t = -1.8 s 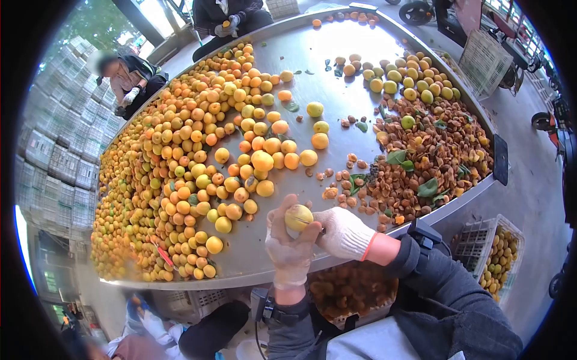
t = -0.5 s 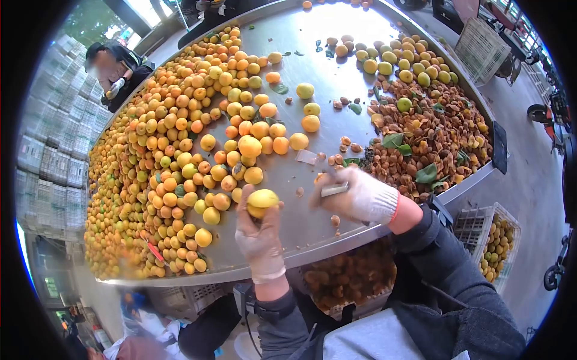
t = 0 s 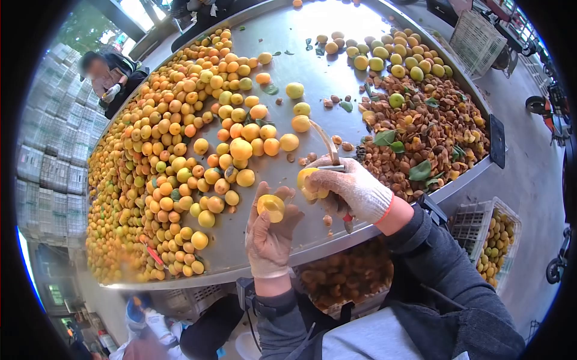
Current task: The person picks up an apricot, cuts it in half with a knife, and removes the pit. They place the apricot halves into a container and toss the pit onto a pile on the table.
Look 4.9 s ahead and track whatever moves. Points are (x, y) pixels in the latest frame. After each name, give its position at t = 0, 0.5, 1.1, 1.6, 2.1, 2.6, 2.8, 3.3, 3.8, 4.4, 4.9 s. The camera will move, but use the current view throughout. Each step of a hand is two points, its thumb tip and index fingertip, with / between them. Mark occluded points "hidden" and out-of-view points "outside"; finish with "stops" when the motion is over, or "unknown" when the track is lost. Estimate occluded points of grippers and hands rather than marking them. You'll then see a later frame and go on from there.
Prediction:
curved knife with red handle: (334, 160) (307, 197) (352, 167) (333, 148) (292, 214) (310, 193) (298, 220) (330, 163) (322, 169) (305, 188) (293, 217)
yellow-green apricot: (270, 208) (281, 212) (307, 225) (314, 235) (293, 224) (272, 212) (277, 212) (369, 262) hidden hidden hidden
orange apricot: (215, 204) (215, 204) (215, 204) (215, 204) (215, 204) (215, 204) (215, 204) (215, 204) (220, 200) (276, 203) (259, 206)
left hand: (264, 213)/(265, 185) (286, 209)/(293, 188) (286, 207)/(310, 203) (299, 211)/(305, 212) (262, 202)/(275, 190) (250, 211)/(267, 197) (261, 209)/(277, 198) (296, 236)/(295, 219) (227, 203)/(216, 195) (271, 211)/(266, 189) (249, 219)/(256, 193)
right hand: (313, 178)/(309, 177) (290, 209)/(284, 207) (309, 169)/(305, 160) (302, 158)/(297, 156) (288, 216)/(283, 208) (299, 200)/(298, 189) (301, 220)/(285, 214) (309, 179)/(309, 178) (302, 183)/(301, 182) (294, 202)/(285, 195) (290, 225)/(275, 207)

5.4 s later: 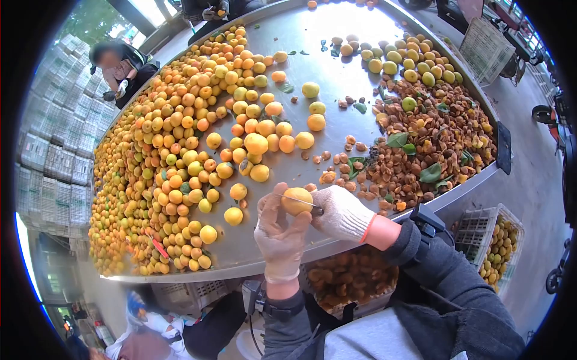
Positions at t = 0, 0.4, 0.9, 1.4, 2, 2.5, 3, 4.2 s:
curved knife with red handle: (314, 207) (330, 193) (354, 170) (334, 173) (384, 151) (364, 147) (322, 194) (344, 154)
orange apricot: (297, 201) (297, 202) (271, 200) (289, 203) (318, 205) (319, 213) (294, 195) hidden
small yellow apricot: (245, 192) (245, 192) (245, 192) (245, 192) (245, 192) (245, 192) (245, 192) (282, 200)
left hand: (312, 211)/(284, 185) (311, 207)/(288, 187) (282, 205)/(264, 185) (266, 198)/(281, 180) (301, 196)/(314, 187) (295, 198)/(312, 192) (287, 194)/(278, 180) (287, 209)/(278, 190)
right hand: (311, 215)/(301, 204) (308, 218)/(300, 212) (333, 199)/(321, 188) (324, 202)/(320, 200) (346, 147)/(344, 136) (338, 143)/(336, 134) (309, 198)/(304, 186) (329, 168)/(324, 161)

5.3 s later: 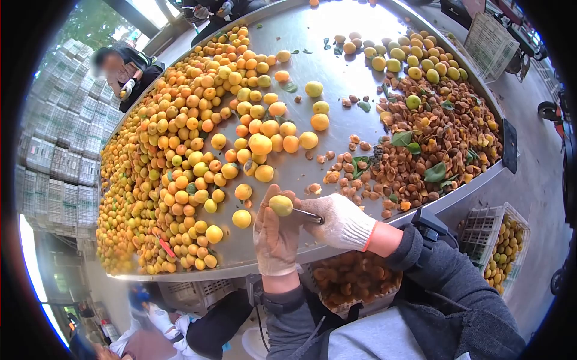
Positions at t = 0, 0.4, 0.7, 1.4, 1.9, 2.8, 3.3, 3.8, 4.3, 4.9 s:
curved knife with red handle: (309, 214) (311, 215) (313, 210) (358, 171) (327, 173) (389, 148) (374, 146) (365, 153) (370, 156) (311, 211)
small yellow apricot: (280, 205) (299, 208) (297, 205) (282, 206) (303, 199) (324, 206) (323, 213) (310, 217) (320, 214) (295, 205)
left hand: (267, 210)/(275, 187) (288, 207)/(288, 189) (307, 211)/(288, 186) (294, 213)/(275, 188) (309, 204)/(294, 184) (312, 200)/(319, 187) (309, 200)/(317, 190) (300, 203)/(317, 190) (305, 198)/(324, 185) (288, 196)/(295, 185)
right hand: (308, 223)/(294, 205) (310, 221)/(301, 213) (311, 214)/(304, 209) (338, 201)/(330, 197) (311, 199)/(309, 192) (355, 143)/(352, 129) (346, 143)/(345, 129) (341, 146)/(340, 136) (344, 150)/(345, 139) (311, 216)/(304, 205)

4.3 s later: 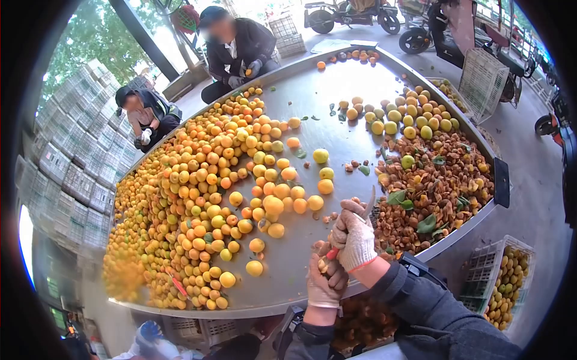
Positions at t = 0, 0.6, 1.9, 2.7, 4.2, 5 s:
curved knife with red handle: (364, 216) (315, 262) (380, 204) (333, 237) (319, 260) (321, 266)
small yellow apricot: (323, 265) (302, 257) (341, 260) hidden hidden hidden
yellow apricot: (254, 268) (254, 268) (254, 268) (273, 262) (305, 260) (305, 261)
left hand: (311, 252)/(326, 241) (296, 250)/(302, 241) (352, 262)/(339, 251) (276, 265)/(268, 249) (320, 264)/(302, 248) (309, 262)/(310, 248)
right hand: (343, 212)/(344, 203) (315, 266)/(309, 258) (362, 207)/(360, 204) (323, 249)/(316, 245) (312, 276)/(314, 274) (311, 271)/(308, 262)

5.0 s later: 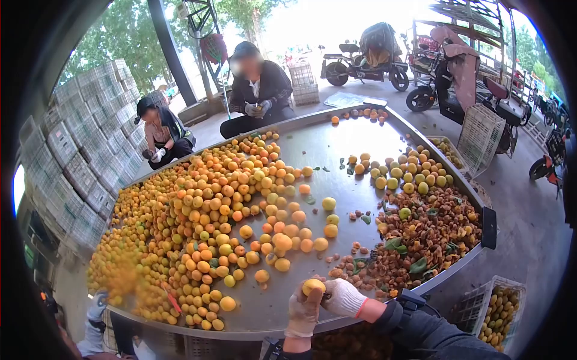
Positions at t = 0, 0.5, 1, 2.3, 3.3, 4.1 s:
curved knife with red handle: (325, 295) (328, 296) (328, 296) (327, 297) (381, 256) (349, 262)
yellow apricot: (314, 288) (314, 285) (315, 283) (315, 282) (335, 285) hidden
right hand: (316, 299)/(313, 291) (320, 298)/(312, 291) (321, 297)/(315, 290) (323, 301)/(316, 294) (354, 257)/(350, 250) (329, 266)/(323, 264)

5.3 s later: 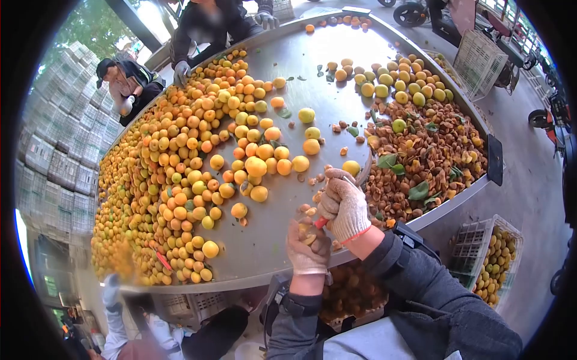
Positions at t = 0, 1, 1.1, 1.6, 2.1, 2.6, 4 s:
curved knife with red handle: (353, 187) (309, 216) (300, 230) (388, 144) (417, 133) (417, 136) (397, 142)
yellow apricot: (307, 237) (292, 216) (291, 214) (291, 232) hidden hidden hidden
left hand: (290, 219)/(305, 216) (283, 217)/(293, 207) (280, 219)/(292, 207) (291, 217)/(287, 212) (349, 174)/(348, 159) (338, 162)/(329, 153) (259, 199)/(248, 200)
right hand: (330, 182)/(328, 172) (299, 228)/(305, 217) (297, 232)/(303, 222) (364, 147)/(367, 139) (398, 127)/(398, 123) (397, 129)/(396, 125) (375, 138)/(374, 135)

